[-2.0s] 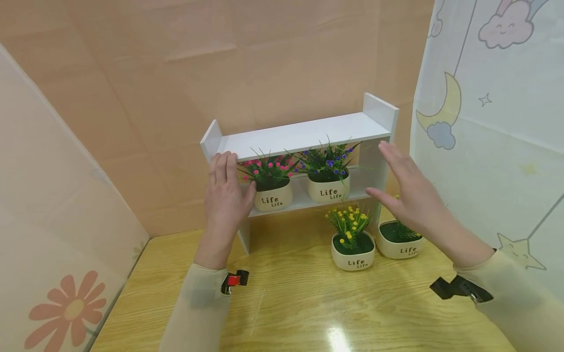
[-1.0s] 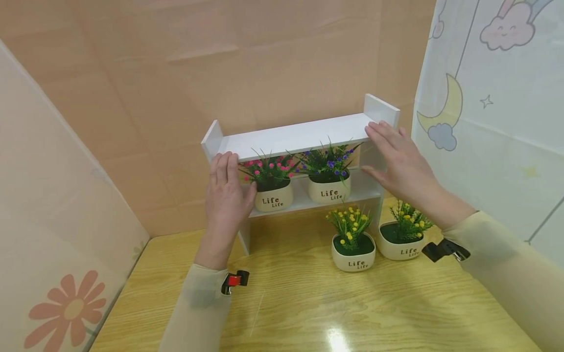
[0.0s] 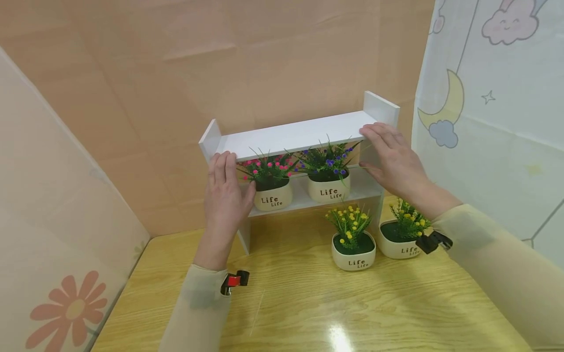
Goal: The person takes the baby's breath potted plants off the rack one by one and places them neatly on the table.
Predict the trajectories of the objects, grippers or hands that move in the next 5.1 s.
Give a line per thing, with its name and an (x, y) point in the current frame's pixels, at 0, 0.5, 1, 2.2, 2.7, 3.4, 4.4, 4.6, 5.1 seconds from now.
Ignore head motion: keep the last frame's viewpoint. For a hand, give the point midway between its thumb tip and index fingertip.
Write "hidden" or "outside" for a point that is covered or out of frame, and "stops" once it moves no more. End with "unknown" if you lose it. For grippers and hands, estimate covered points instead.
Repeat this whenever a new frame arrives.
left hand: (245, 169) (245, 168) (245, 170) (247, 195) (256, 204) (261, 193) (268, 185) stops

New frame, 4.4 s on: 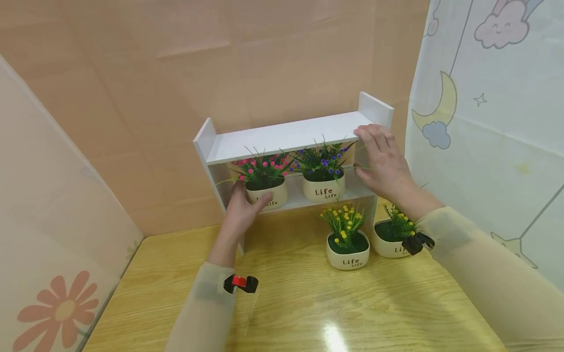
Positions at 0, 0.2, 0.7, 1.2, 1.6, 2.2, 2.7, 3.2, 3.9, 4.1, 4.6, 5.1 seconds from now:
pink-flowered potted plant: (265, 184) (265, 184) (265, 184) (266, 184) (266, 187) (264, 193) (259, 202) (256, 212) (258, 229) (259, 232) (262, 242) (272, 247)
left hand: (264, 184) (266, 183) (268, 183) (270, 186) (268, 187) (271, 196) (262, 207) (258, 216) (256, 230) (257, 234) (264, 241) (272, 250)

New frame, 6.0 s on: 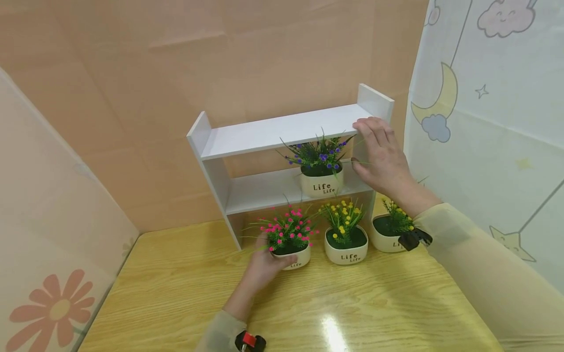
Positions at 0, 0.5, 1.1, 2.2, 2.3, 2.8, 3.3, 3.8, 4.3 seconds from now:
left hand: (289, 245) (296, 246) (296, 249) (282, 235) (280, 233) (276, 221) (284, 203) (296, 185) (308, 175)

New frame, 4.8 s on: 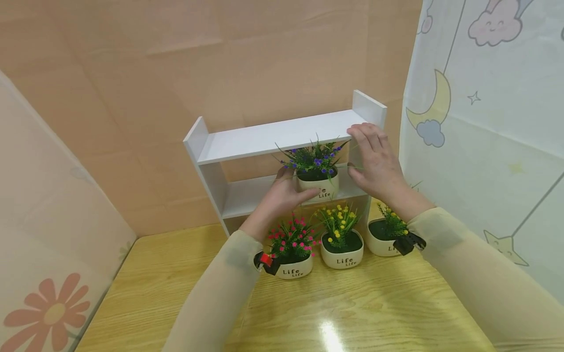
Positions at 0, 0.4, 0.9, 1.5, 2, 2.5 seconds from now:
left hand: (312, 173) (316, 172) (315, 171) (316, 173) (320, 177) (318, 190)

